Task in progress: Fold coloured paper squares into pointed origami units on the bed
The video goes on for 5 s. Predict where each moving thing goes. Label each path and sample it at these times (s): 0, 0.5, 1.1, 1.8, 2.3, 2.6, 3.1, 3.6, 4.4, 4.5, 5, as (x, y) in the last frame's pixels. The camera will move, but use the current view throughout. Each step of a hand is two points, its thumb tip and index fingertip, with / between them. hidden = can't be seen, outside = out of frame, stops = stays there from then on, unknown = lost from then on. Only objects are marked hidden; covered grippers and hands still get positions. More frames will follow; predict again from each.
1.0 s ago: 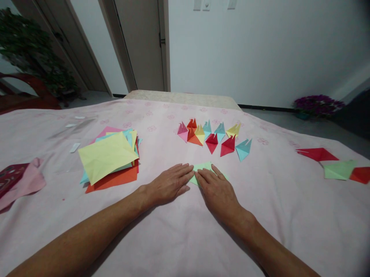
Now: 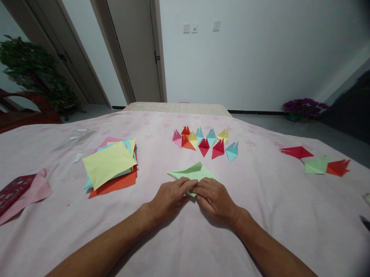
light green origami paper: (194, 174) (188, 175) (185, 173) (190, 176) (189, 172) (190, 171) (189, 171) (191, 173) (201, 184) (200, 184) (198, 185)
left hand: (189, 195)/(197, 183) (170, 178)/(174, 183) (169, 175)/(171, 171) (166, 177)/(173, 174) (167, 179)/(170, 178) (168, 177)/(169, 178) (170, 177)/(172, 177) (170, 192)/(178, 182) (185, 200)/(190, 185) stops
right hand: (199, 195)/(193, 195) (201, 179)/(196, 170) (195, 203)/(189, 178) (200, 192)/(191, 187) (197, 178)/(203, 189) (199, 179)/(201, 184) (198, 181)/(192, 176) (207, 177)/(202, 179) (196, 166)/(202, 154) (195, 169)/(201, 154) (197, 172)/(192, 169)

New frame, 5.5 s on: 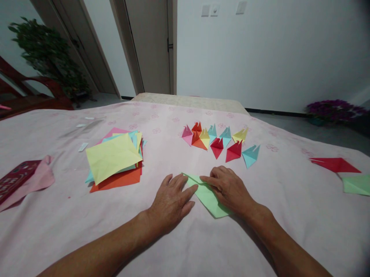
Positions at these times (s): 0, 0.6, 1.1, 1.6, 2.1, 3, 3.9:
light green origami paper: (209, 196) (207, 197) (203, 193) (207, 194) (218, 197) (202, 190) (201, 178)
left hand: (193, 203)/(198, 187) (187, 195)/(189, 177) (194, 198)/(193, 178) (197, 226)/(209, 200) (223, 223)/(220, 193) (169, 183)/(182, 182) (173, 185)/(179, 182)
right hand: (210, 183)/(201, 179) (208, 188)/(202, 182) (210, 194)/(205, 190) (219, 195)/(215, 184) (226, 181)/(217, 172) (229, 204)/(206, 188) (219, 198)/(211, 197)

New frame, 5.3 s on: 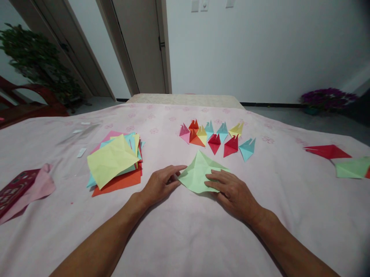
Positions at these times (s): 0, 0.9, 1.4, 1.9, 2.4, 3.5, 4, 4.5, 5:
light green origami paper: (201, 173) (202, 171) (202, 171) (202, 168) (205, 173) (213, 193) (213, 196) (211, 198) (208, 199)
left hand: (180, 182)/(186, 169) (180, 183)/(181, 183) (181, 182)/(180, 181) (191, 192)/(197, 186) (186, 200)/(195, 187) (197, 210)/(200, 189) (196, 210)/(199, 188) (196, 209)/(197, 186) (193, 203)/(193, 182)
right hand: (219, 190)/(205, 185) (214, 177)/(224, 190) (217, 179)/(223, 185) (207, 190)/(198, 184) (235, 192)/(220, 185) (215, 179)/(212, 174) (214, 178)/(207, 175) (213, 183)/(202, 181) (215, 193)/(200, 186)

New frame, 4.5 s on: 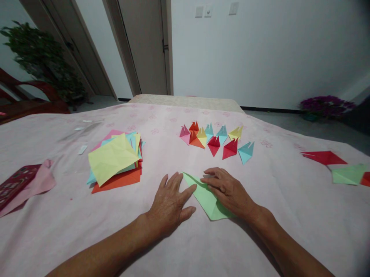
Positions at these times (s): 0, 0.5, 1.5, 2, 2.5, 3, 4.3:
light green origami paper: (208, 199) (206, 199) (205, 198) (216, 194) (205, 184) (204, 181) (204, 174)
left hand: (194, 209)/(196, 186) (190, 203)/(192, 182) (188, 184)/(185, 166) (204, 195)/(213, 180) (181, 180)/(186, 177) (178, 182)/(187, 178) (176, 180)/(181, 179)
right hand: (211, 184)/(200, 181) (213, 194)/(198, 186) (213, 194)/(201, 187) (224, 177)/(221, 162) (226, 186)/(211, 181) (222, 198)/(203, 188) (215, 186)/(220, 193)

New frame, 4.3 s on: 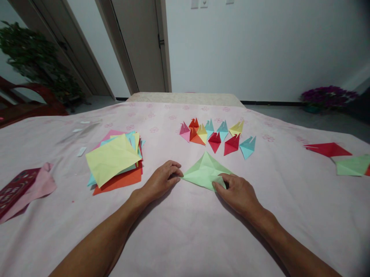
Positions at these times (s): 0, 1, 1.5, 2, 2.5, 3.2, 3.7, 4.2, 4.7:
light green origami paper: (206, 172) (208, 169) (209, 172) (207, 170) (210, 171) (204, 175) (207, 179) (208, 182) (209, 182)
left hand: (178, 178)/(183, 178) (190, 181)/(193, 181) (189, 194)/(200, 182) (190, 194)/(199, 181) (191, 195)/(202, 182) (186, 196)/(193, 184) (186, 196)/(194, 185) (182, 194)/(189, 184) (180, 193)/(190, 182)
right hand: (217, 183)/(223, 190) (210, 187)/(200, 181) (226, 197)/(213, 187) (228, 191)/(215, 174) (215, 205)/(206, 185) (208, 166)/(210, 147) (207, 166)/(204, 166) (218, 174)/(209, 174) (216, 173)/(208, 171)

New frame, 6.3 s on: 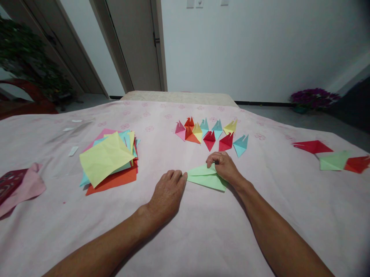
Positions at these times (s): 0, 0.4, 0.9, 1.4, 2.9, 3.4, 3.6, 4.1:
light green origami paper: (207, 177) (208, 177) (209, 176) (216, 173) (205, 186) (205, 181) (207, 172) (203, 168)
left hand: (177, 188)/(188, 176) (181, 189)/(191, 181) (183, 187)/(193, 176) (186, 189)/(193, 178) (188, 175)/(189, 167) (188, 165)/(189, 168) (193, 159)/(193, 162) (193, 184)/(197, 175)
right hand: (218, 168)/(208, 167) (218, 167)/(208, 168) (223, 160)/(213, 160) (189, 188)/(188, 169) (207, 202)/(199, 203) (199, 210)/(186, 200) (197, 206)/(186, 185) (210, 194)/(198, 174)

